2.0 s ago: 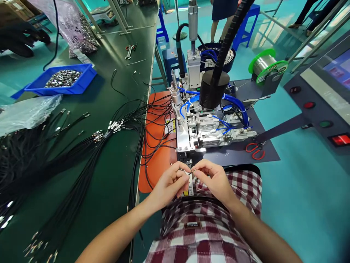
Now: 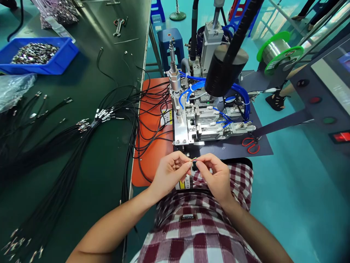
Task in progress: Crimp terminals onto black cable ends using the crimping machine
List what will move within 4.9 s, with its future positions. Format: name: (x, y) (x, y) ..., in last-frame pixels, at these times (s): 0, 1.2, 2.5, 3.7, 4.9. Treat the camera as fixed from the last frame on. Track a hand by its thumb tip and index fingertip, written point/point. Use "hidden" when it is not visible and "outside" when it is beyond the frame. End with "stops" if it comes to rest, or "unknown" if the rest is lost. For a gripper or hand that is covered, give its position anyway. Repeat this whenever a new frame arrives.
left hand: (196, 162)/(190, 165) (197, 164)/(192, 168) (193, 161)/(197, 162) (196, 166)/(198, 168) (192, 167)/(198, 162)
right hand: (197, 162)/(196, 163) (197, 162)/(196, 163) (197, 163)/(197, 167) (199, 171)/(196, 170) (194, 164)/(194, 167)

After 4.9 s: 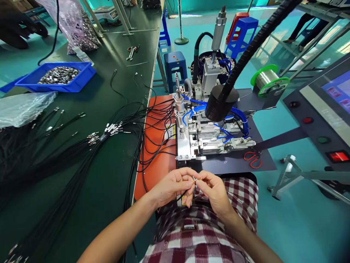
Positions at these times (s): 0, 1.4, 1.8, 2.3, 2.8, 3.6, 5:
left hand: (194, 183)/(199, 178) (195, 179)/(194, 184) (193, 183)/(197, 183) (195, 185)/(198, 186) (196, 180)/(195, 181) (196, 179)/(190, 182) (197, 182)/(193, 184)
right hand: (195, 180)/(196, 183) (200, 183)/(200, 187) (205, 173)/(201, 178) (197, 186)/(197, 192) (198, 181)/(199, 186) (195, 179)/(196, 182) (199, 176)/(200, 180)

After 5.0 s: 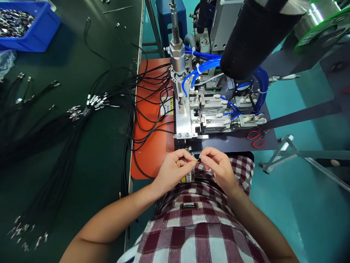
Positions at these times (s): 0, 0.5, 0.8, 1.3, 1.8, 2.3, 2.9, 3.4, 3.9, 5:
left hand: (199, 162)/(194, 164) (199, 162)/(193, 164) (199, 161)/(193, 164) (202, 169)/(195, 170) (196, 161)/(192, 162) (197, 160)/(192, 162) (195, 158)/(191, 161) (195, 158)/(191, 162) (196, 159)/(194, 159) (178, 150)/(185, 148)
right hand: (201, 156)/(202, 160) (199, 158)/(200, 162) (199, 160)/(199, 164) (198, 163)/(200, 167) (194, 164)/(197, 169) (196, 159)/(198, 162) (197, 160)/(198, 163) (198, 158)/(198, 162) (199, 158)/(200, 165) (193, 145)/(195, 150)

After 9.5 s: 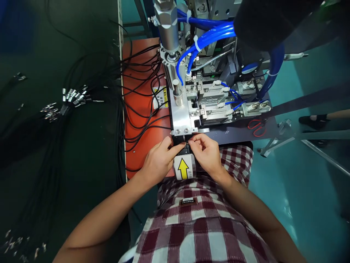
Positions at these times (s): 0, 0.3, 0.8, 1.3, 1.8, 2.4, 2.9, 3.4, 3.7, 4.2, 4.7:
black cable: (127, 168) (126, 169) (127, 169) (128, 169) (129, 172) (129, 170) (129, 170) (128, 171) (131, 173) (127, 143) hidden
left hand: (175, 150)/(184, 144) (175, 149)/(184, 144) (179, 155)/(185, 144) (181, 153)/(187, 145) (181, 152)/(188, 144) (179, 151)/(187, 145) (181, 153)/(187, 145) (179, 153)/(187, 144) (163, 171)/(162, 152) (159, 142)/(160, 126) (128, 206)/(126, 209)
right hand: (191, 141)/(191, 144) (194, 140)/(193, 144) (195, 140)/(195, 144) (195, 145)/(194, 149) (194, 144)/(194, 148) (193, 139)/(194, 147) (193, 139)/(195, 146) (193, 139)/(193, 146) (193, 139)/(193, 145) (210, 139)/(203, 143) (223, 146)/(218, 151)

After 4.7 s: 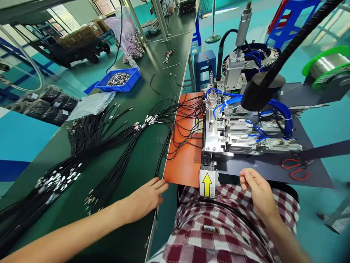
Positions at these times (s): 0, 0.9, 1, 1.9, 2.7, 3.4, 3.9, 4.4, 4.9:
black cable: (159, 164) (160, 157) (161, 156) (169, 168) stops
left hand: (158, 203)/(156, 205) (177, 187)/(175, 185) (182, 189)/(179, 184) (219, 178)/(220, 178) (217, 170)/(218, 174) (216, 168)/(216, 172) (219, 173)/(217, 172) (216, 169)/(213, 175) (220, 171)/(216, 176)
right hand: (245, 171)/(241, 177) (234, 175)/(235, 184) (234, 175)/(235, 185) (224, 171)/(225, 179) (221, 167)/(222, 174) (224, 177)/(218, 169) (219, 172)/(219, 176) (214, 175)/(215, 180) (223, 169)/(224, 175)

